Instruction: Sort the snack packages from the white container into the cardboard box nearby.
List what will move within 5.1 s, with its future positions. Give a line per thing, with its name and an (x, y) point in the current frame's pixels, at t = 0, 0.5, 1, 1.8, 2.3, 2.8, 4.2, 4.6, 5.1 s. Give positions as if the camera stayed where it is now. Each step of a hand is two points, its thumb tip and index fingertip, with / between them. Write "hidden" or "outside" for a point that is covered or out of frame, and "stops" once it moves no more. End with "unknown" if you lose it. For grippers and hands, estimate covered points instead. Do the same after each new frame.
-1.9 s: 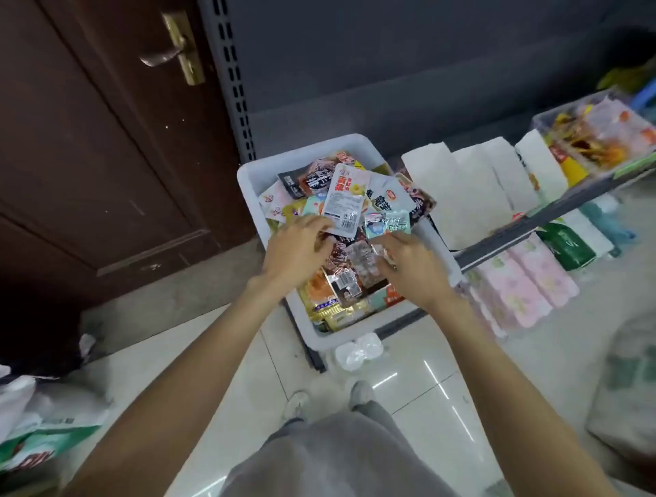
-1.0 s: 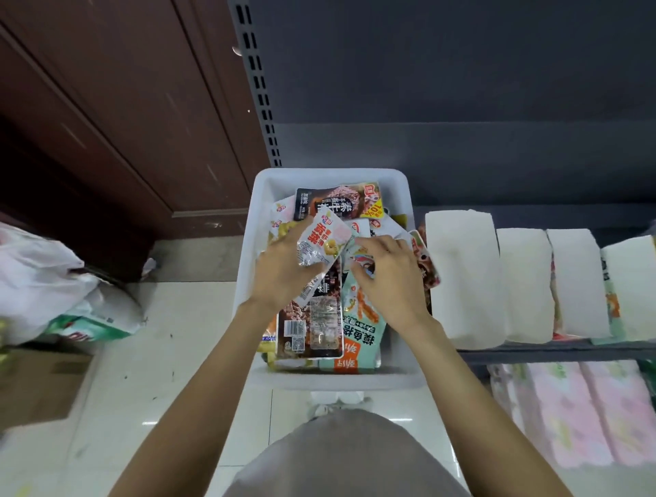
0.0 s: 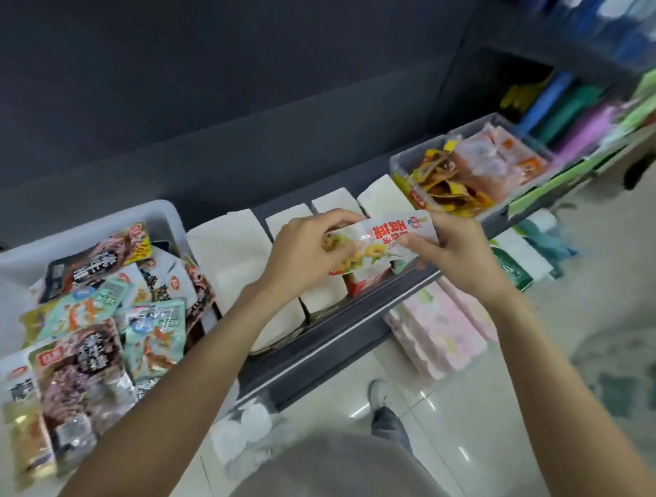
white snack packet with red lettering: (379, 242) (393, 205) (373, 272) (381, 275) (385, 278) stops
teal snack packet: (156, 338) (156, 338) (156, 338) (156, 338) (161, 330) (145, 291) (410, 251) stops
left hand: (360, 242)/(363, 217) (363, 288)/(357, 279) (358, 289)/(356, 286) (189, 366)/(175, 350) (122, 363)/(104, 353) (102, 301)/(79, 298) (385, 216)/(372, 189) (384, 209)/(384, 193) (131, 334)/(124, 321)
right hand: (398, 232)/(394, 220) (407, 193)/(402, 179) (385, 267)/(373, 261) (279, 296)/(252, 307) (166, 296)/(173, 303) (169, 306)/(186, 270) (439, 266)/(420, 262) (446, 253)/(420, 237) (243, 285)/(224, 286)

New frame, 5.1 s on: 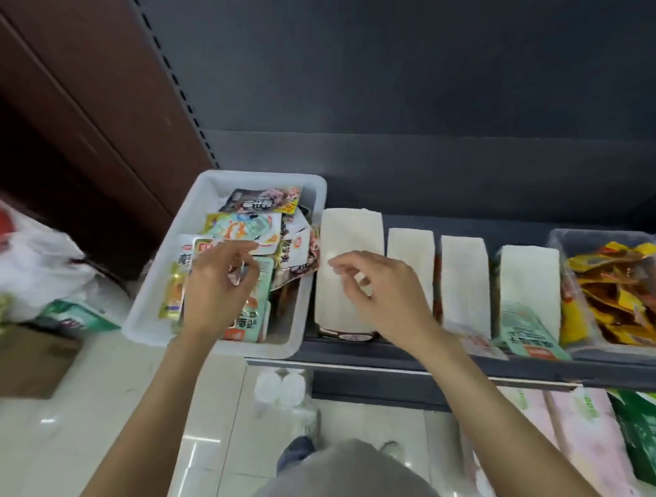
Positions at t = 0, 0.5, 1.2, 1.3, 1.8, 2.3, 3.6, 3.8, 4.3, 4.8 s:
teal snack packet: (251, 302) (251, 302) (258, 215) (247, 220) (505, 285) (531, 325) (526, 329) stops
dark brown steak snack packet: (261, 201) (261, 201) (261, 201) (261, 201) (261, 201) (261, 201) (261, 201) (262, 202) (270, 176) (346, 257)
left hand: (255, 259)/(255, 248) (241, 294)/(228, 249) (232, 234)/(251, 235) (240, 229)/(242, 218) (490, 277)/(509, 267) (496, 264)/(507, 232) (213, 247)/(210, 227) (223, 248)/(221, 223) (200, 212)/(190, 184) (309, 253)/(323, 254)
right hand: (342, 268)/(328, 261) (243, 292)/(265, 255) (295, 240)/(301, 228) (287, 248)/(292, 238) (511, 282)/(526, 279) (567, 331)/(553, 305) (285, 239)/(276, 234) (273, 208)/(276, 191) (279, 174)/(281, 167) (370, 241)/(356, 241)

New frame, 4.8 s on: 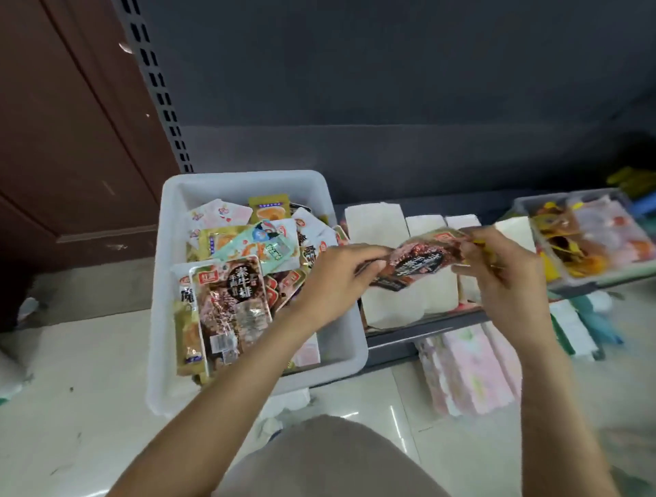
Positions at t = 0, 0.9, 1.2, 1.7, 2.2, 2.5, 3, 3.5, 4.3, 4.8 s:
dark brown steak snack packet: (420, 258) (397, 325) (402, 327) (402, 327) (402, 327) (402, 327) (402, 327) hidden hidden hidden
dark brown steak snack packet: (232, 310) (232, 310) (232, 310) (239, 313) (264, 250) (312, 255) (424, 286) (401, 319) stops
dark brown steak snack packet: (338, 270) (338, 270) (338, 270) (338, 270) (338, 270) (338, 270) (338, 270) (338, 270) (393, 239) (442, 234)
left hand: (381, 261)/(392, 259) (393, 349)/(388, 326) (327, 286)/(330, 266) (221, 305)/(198, 268) (255, 258)/(265, 250) (287, 245)/(300, 225) (400, 285)/(393, 276) (383, 313)/(381, 305) (333, 262)/(333, 249) (423, 249)/(411, 204)
right hand: (463, 241)/(450, 243) (422, 332)/(404, 317) (433, 282)/(404, 265) (250, 303)/(254, 272) (259, 292)/(246, 266) (348, 238)/(363, 193) (450, 267)/(459, 261) (437, 303)/(417, 303) (418, 220)/(420, 221) (485, 228)/(493, 203)

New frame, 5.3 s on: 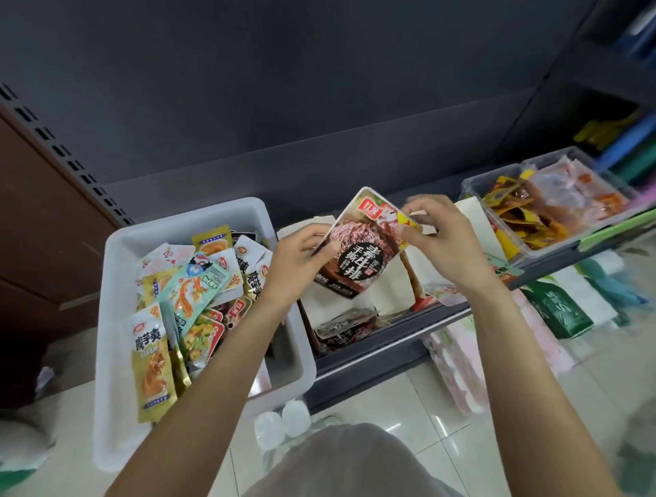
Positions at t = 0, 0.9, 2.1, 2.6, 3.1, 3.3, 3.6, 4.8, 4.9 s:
dark brown steak snack packet: (361, 243) (341, 316) stops
teal snack packet: (193, 290) (193, 290) (222, 236) (354, 276) (576, 226) (517, 220) (477, 250) (479, 261) (479, 261)
gold and white snack packet: (159, 286) (159, 286) (159, 286) (159, 286) (159, 286) (159, 286) (159, 286) (203, 284) (202, 281)
left hand: (340, 242)/(341, 234) (280, 301)/(293, 281) (177, 260)/(189, 249) (350, 268)/(347, 254) (450, 227)/(450, 211) (459, 233)/(453, 208) (455, 242)/(450, 216) (214, 324)/(204, 294) (211, 324)/(204, 296)
right hand: (394, 225)/(397, 219) (351, 296)/(333, 291) (261, 252)/(261, 238) (373, 281)/(384, 262) (598, 233)/(604, 230) (543, 223)/(545, 220) (498, 264)/(491, 253) (219, 275)/(229, 239) (217, 273)/(225, 244)

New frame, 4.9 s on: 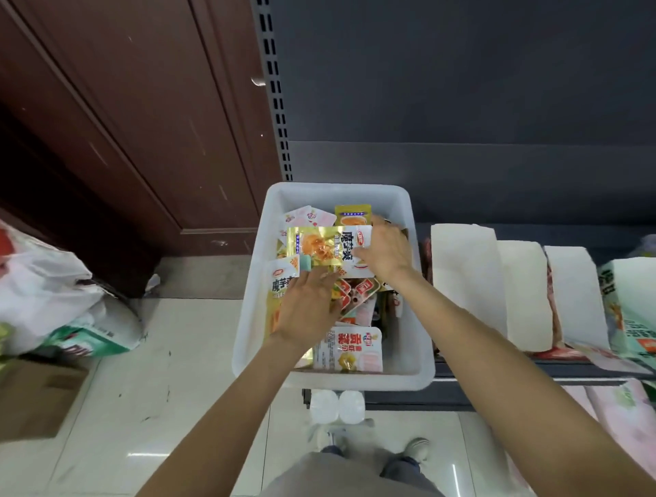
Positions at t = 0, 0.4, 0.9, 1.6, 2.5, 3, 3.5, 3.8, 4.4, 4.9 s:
gold and white snack packet: (330, 249) (386, 251) (596, 291) (532, 336) (543, 343) (543, 343) (543, 343) (543, 343) hidden hidden
gold and white snack packet: (353, 216) (353, 216) (353, 216) (353, 216) (352, 240) (386, 237) (536, 258) (578, 303) (538, 342) hidden
left hand: (341, 291)/(339, 263) (357, 256)/(351, 219) (565, 290)/(570, 275) (499, 283)/(509, 282) (340, 294)/(337, 265) (378, 263)/(372, 221) (515, 263)/(513, 263) (559, 296)/(568, 288) (528, 324)/(539, 324) (408, 261)/(409, 250)
right hand: (353, 247)/(366, 224) (409, 236)/(406, 243) (644, 287)/(624, 287) (549, 340)/(535, 337) (357, 279)/(352, 238) (422, 226)/(413, 212) (583, 256)/(581, 254) (646, 313)/(633, 301) (576, 348)/(538, 331) (495, 271)/(465, 261)

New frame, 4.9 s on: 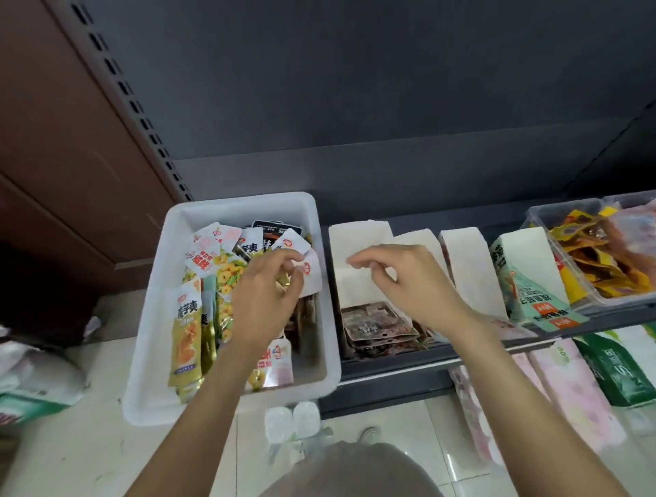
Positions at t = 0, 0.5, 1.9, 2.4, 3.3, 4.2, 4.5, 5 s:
gold and white snack packet: (305, 275) (292, 272) (407, 244) (441, 312) (435, 312) (435, 312) (435, 312) hidden
dark brown steak snack packet: (262, 289) (262, 289) (262, 289) (262, 289) (259, 285) (367, 245) (390, 242) (378, 301)
left hand: (299, 266)/(299, 255) (275, 303)/(260, 266) (369, 258)/(368, 253) (433, 303)/(432, 293) (259, 291)/(254, 250) (352, 230)/(341, 203) (383, 241)/(385, 221) (361, 293)/(364, 287)
right hand: (376, 264)/(347, 258) (296, 287)/(301, 253) (425, 229)/(425, 219) (456, 300)/(442, 299) (275, 261)/(282, 261) (408, 228)/(406, 213) (418, 207)/(420, 194) (405, 290)/(391, 292)

